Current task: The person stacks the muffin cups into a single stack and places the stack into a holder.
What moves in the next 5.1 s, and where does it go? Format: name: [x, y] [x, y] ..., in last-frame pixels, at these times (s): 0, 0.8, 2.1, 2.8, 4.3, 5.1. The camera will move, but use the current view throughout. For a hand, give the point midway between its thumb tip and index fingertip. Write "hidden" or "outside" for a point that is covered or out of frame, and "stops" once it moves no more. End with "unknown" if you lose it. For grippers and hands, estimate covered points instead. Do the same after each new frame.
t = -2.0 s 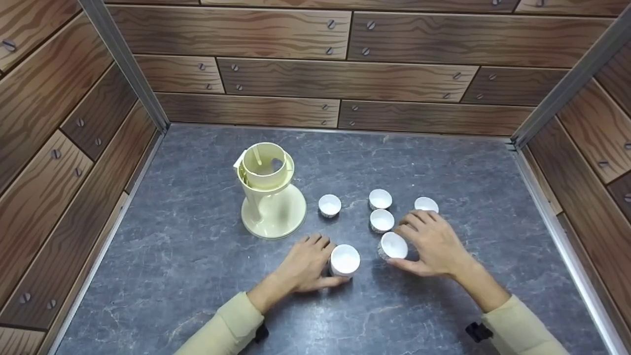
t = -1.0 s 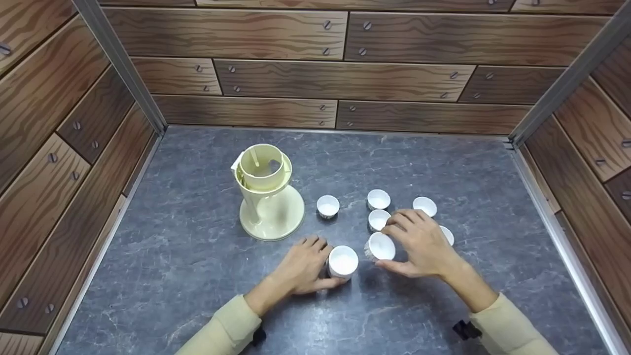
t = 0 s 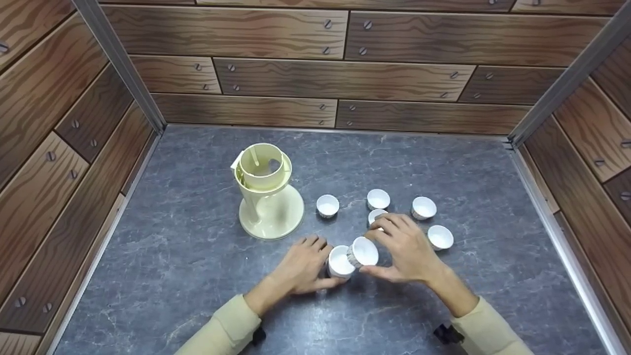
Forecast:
white muffin cup: [363, 252] [353, 256] [345, 257] stops
right hand: [372, 255] [359, 258] [352, 259] [351, 260] [353, 261] [379, 255]

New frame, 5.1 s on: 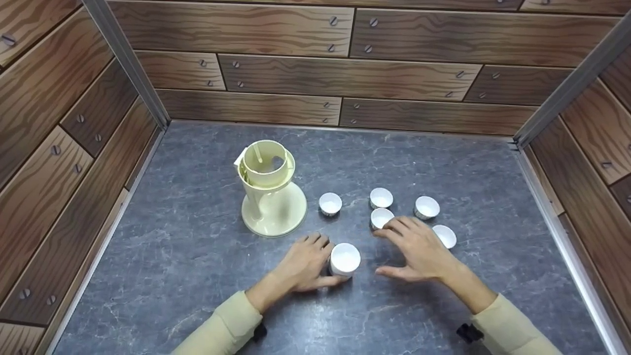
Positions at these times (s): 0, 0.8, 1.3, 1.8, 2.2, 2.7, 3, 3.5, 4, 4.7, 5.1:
right hand: [381, 254] [404, 246] [418, 245] [428, 239] [436, 236] [441, 235] [442, 236] [444, 238] [447, 239] [446, 242] [441, 244]

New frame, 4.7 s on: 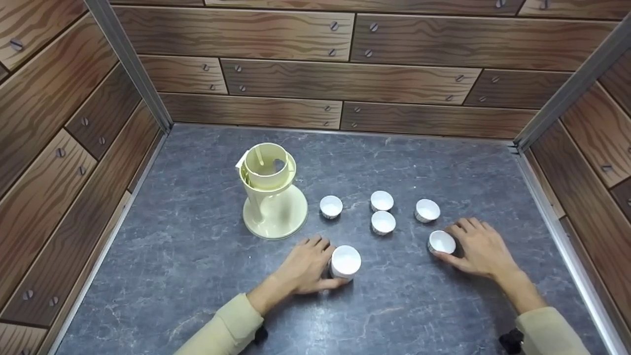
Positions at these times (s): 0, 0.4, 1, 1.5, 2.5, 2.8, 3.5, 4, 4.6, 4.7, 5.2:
white muffin cup: [442, 244] [436, 245] [426, 248] [419, 251] [401, 255] [395, 253] [382, 248] [375, 248] [364, 251] [361, 251] [356, 254]
right hand: [446, 245] [441, 247] [430, 250] [423, 253] [406, 257] [401, 255] [389, 252] [383, 251] [371, 254] [370, 254] [364, 256]

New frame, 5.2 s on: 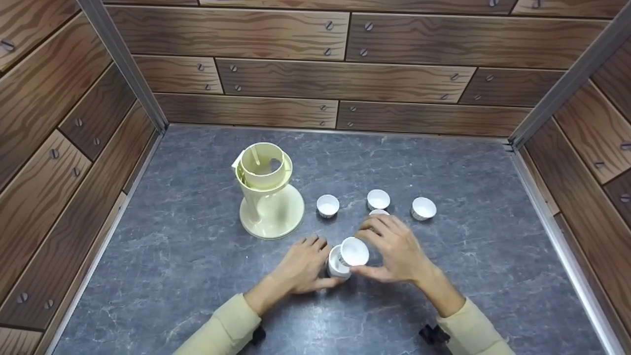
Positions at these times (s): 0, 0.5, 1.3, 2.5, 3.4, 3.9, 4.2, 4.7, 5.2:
right hand: [361, 255] [355, 256] [351, 259] [350, 260] [353, 258] [364, 250] [370, 245] [379, 234] [386, 229]

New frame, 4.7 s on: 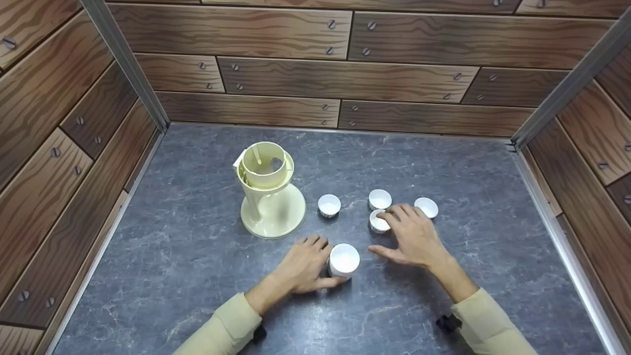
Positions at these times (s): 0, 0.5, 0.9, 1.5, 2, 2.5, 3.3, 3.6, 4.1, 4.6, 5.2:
right hand: [381, 235] [388, 229] [390, 226] [390, 225] [390, 226] [389, 225] [390, 227] [390, 228] [388, 230] stops

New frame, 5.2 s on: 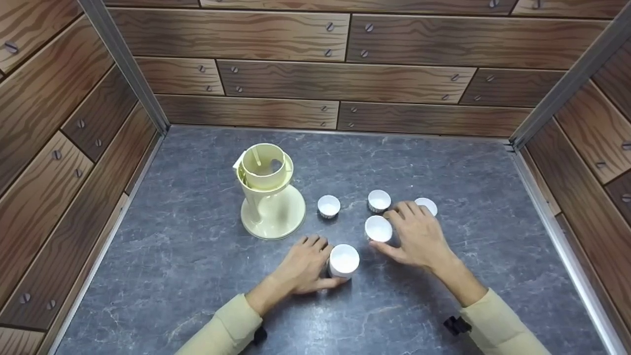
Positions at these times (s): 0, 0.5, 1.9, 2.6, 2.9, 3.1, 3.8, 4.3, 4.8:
white muffin cup: [378, 230] [376, 234] [353, 249] [347, 255] [346, 255] stops
right hand: [385, 233] [383, 237] [360, 251] [354, 257] stops

